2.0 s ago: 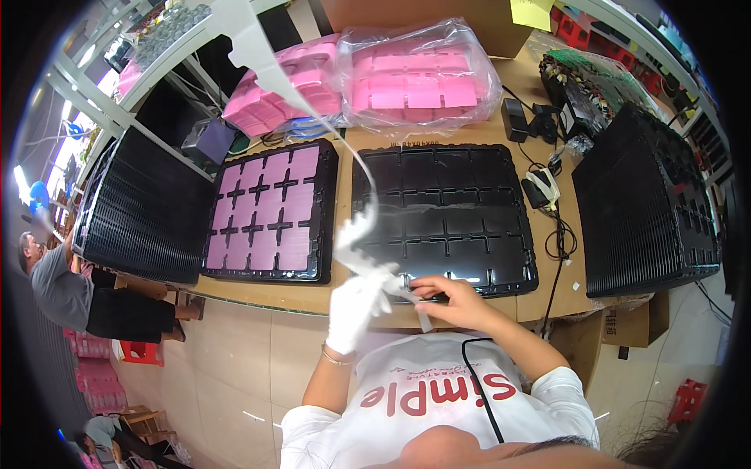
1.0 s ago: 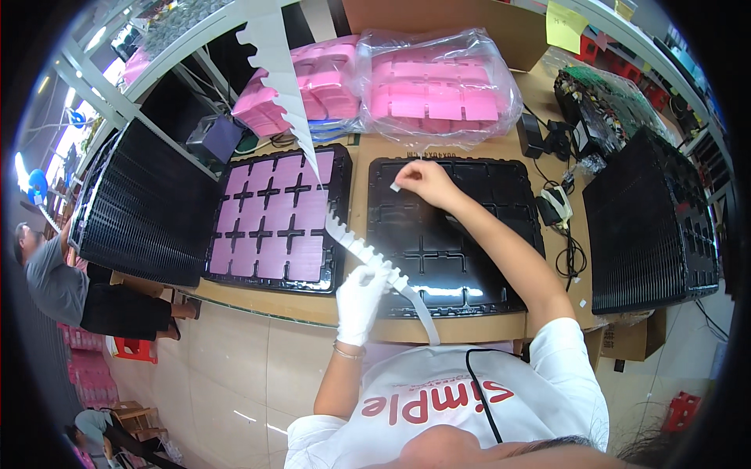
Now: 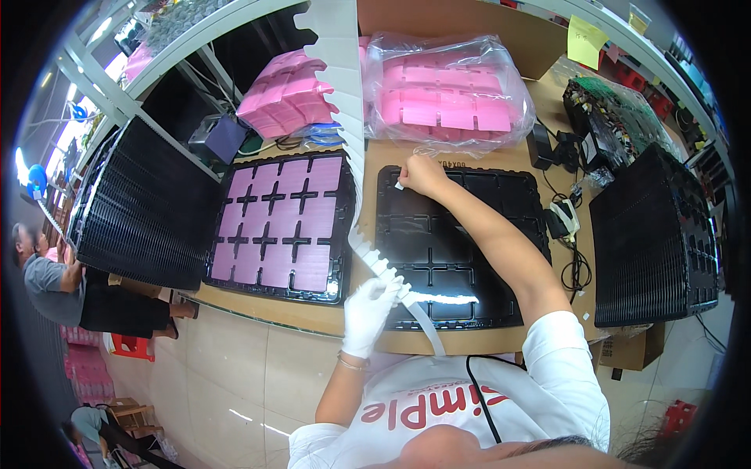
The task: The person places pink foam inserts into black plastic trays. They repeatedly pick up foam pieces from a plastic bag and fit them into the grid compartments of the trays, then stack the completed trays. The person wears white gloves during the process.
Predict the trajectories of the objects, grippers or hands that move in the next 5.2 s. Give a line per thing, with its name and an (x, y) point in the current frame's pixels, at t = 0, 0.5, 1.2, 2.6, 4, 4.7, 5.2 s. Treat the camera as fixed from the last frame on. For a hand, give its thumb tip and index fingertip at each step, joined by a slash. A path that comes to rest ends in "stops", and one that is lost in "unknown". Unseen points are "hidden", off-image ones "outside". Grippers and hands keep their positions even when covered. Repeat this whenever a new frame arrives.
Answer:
long white strip of adhesive tabs: (357, 205) (372, 204) (367, 205) (351, 227) (377, 228) (355, 215) (343, 207)
small white adhesive tab: hidden hidden hidden hidden (441, 309) (510, 188) (510, 188)
left hand: (397, 283)/(398, 283) (396, 286)/(396, 283) (395, 285)/(395, 281) (377, 314)/(376, 315) (418, 285)/(417, 279) stops
right hand: (402, 182)/(405, 179) (403, 179)/(406, 177) (400, 185)/(403, 181) (399, 297)/(403, 292) (452, 316)/(455, 310) (512, 187)/(519, 186) (510, 187)/(518, 186)

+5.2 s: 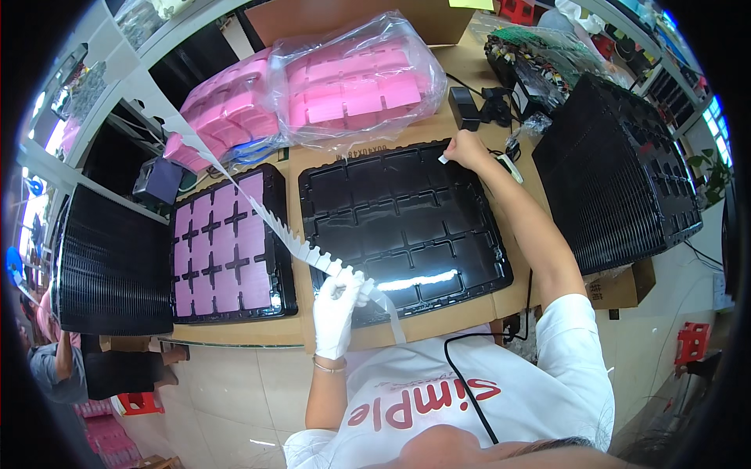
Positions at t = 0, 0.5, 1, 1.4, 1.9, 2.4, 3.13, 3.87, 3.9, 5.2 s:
long white strip of adhesive tabs: (270, 220) (280, 221) (305, 227) (302, 221) (299, 218) (303, 220) (196, 292) (213, 187) stops
pink foam insert sheet: hidden hidden hidden hidden hidden hidden hidden (343, 95) (341, 95) (399, 227)
small white adhesive tab: (444, 158) (447, 238) hidden hidden hidden hidden hidden hidden hidden hidden
small white adhesive tab: hidden hidden (406, 292) (483, 266) (483, 264) (483, 271) hidden hidden hidden hidden
left hand: (356, 277)/(355, 273) (376, 283)/(374, 276) (393, 283)/(391, 277) (397, 283)/(394, 281) (394, 283)/(392, 281) (396, 283)/(392, 281) (392, 361)/(388, 357) (295, 345)/(289, 330) (285, 327)/(281, 316) (332, 286)/(326, 307)
right hand: (443, 157)/(451, 155) (440, 231)/(433, 236) (416, 302)/(418, 295) (483, 267)/(485, 264) (485, 260)/(492, 257) (490, 276)/(493, 273) (509, 268)/(512, 266) (396, 94)/(397, 93) (394, 92)/(395, 91) (483, 252)/(480, 246)

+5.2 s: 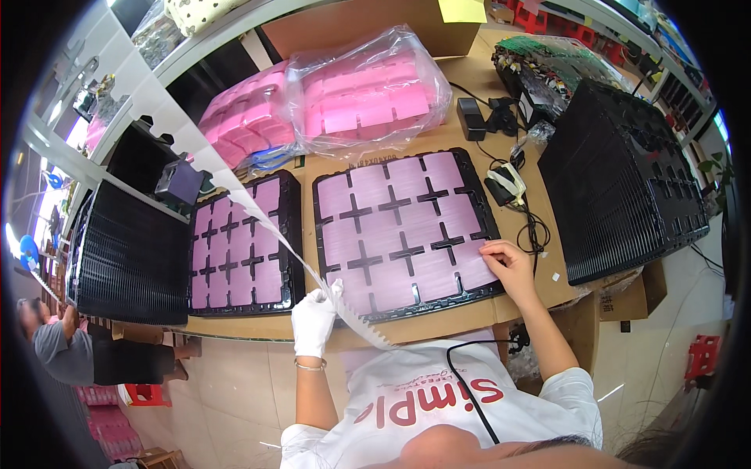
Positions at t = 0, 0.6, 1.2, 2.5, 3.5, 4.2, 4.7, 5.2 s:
long white strip of adhesive tabs: (241, 197) (241, 197) (241, 197) (241, 197) (241, 197) (241, 197) (282, 253) (267, 257)
black plastic tray: (405, 232) (405, 232) (405, 232) (407, 233) (240, 236) (237, 249) stops
pink foam insert sheet: (405, 232) (406, 231) (408, 233) (407, 232) (240, 235) (234, 249) stops
left hand: (340, 285)/(334, 305) (344, 285)/(327, 298) (352, 158)/(352, 158) (349, 325)/(350, 306) (178, 284)/(174, 282) (302, 276)/(294, 248) (356, 315)/(356, 307) (347, 299)/(351, 295)
right hand: (486, 258)/(483, 252) (491, 258)/(490, 252) (441, 165)/(437, 157) (491, 300)/(487, 279) (493, 286)/(495, 253) (456, 296)/(455, 262) (404, 322)/(399, 298) (372, 320)/(373, 314)

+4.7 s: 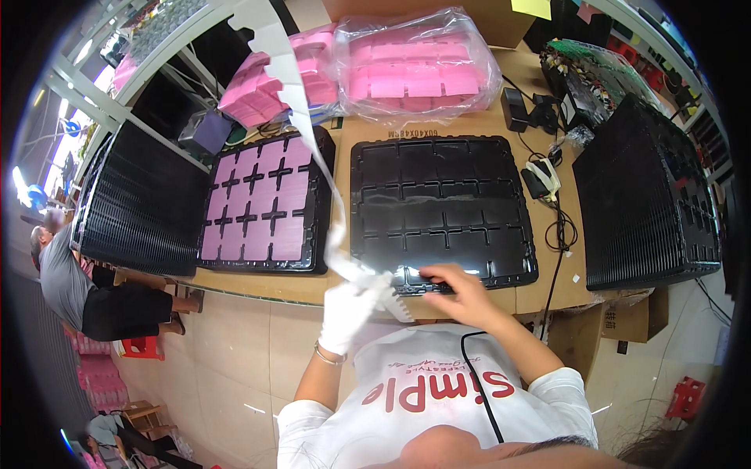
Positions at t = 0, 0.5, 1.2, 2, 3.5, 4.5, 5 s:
long white strip of adhesive tabs: (334, 199) (311, 204) (294, 186) (307, 168) (332, 158) (327, 190) (324, 206)
small white adhesive tab: hidden (392, 290) (374, 159) (378, 162) hidden hidden hidden
small white adhesive tab: hidden hidden hidden hidden (488, 154) (447, 235) hidden
left hand: (382, 284)/(381, 275) (373, 267)/(377, 263) (367, 250)/(370, 250) (370, 252)/(374, 249) (384, 249)/(382, 252) (384, 258)/(381, 256) (365, 271)/(370, 271)
right hand: (428, 298)/(426, 273) (395, 292)/(396, 286) (377, 156)/(379, 154) (379, 160)/(383, 157) (488, 151)/(494, 150) (438, 222)/(433, 228) (386, 287)/(388, 281)

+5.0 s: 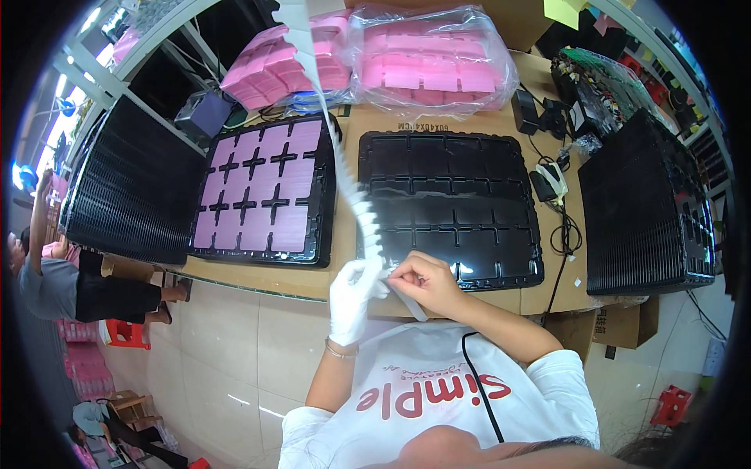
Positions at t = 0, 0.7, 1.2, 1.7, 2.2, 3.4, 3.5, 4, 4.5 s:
long white strip of adhesive tabs: (352, 193) (314, 195) (329, 194) (391, 207) (391, 192) (361, 182) (354, 176) (356, 158) (350, 157)
small white adhesive tab: hidden hidden hidden hidden hidden (443, 278) (453, 284) (516, 267) (517, 264)
left hand: (372, 266)/(376, 266) (348, 266)/(351, 265) (349, 285)/(348, 275) (360, 274)/(363, 273) (362, 273)/(366, 272) (431, 261)/(428, 252) (436, 260)/(432, 253) (449, 267)/(437, 246) (451, 265)/(445, 253)
right hand: (393, 283)/(395, 278) (391, 251)/(394, 256) (392, 314)/(386, 302) (410, 280)/(397, 273) (408, 278)/(398, 274) (453, 284)/(457, 276) (468, 283)/(471, 276) (518, 263)/(522, 261) (518, 262)/(524, 260)

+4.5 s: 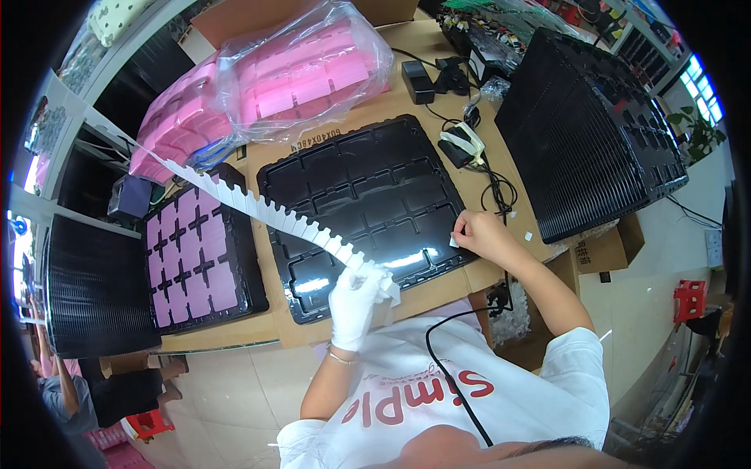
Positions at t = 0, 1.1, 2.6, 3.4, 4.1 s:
long white strip of adhesive tabs: (244, 204) (166, 181) stops
pink foam insert sheet: hidden hidden (302, 63) (319, 127) (359, 206)
left hand: (378, 270)/(370, 259) (288, 318)/(280, 303) (345, 111)/(328, 84) (256, 176)/(262, 177) (301, 278)/(297, 296)
right hand: (455, 239)/(461, 234) (523, 279)/(528, 280) (320, 43)/(325, 42) (404, 113)/(402, 111) (446, 229)/(449, 217)

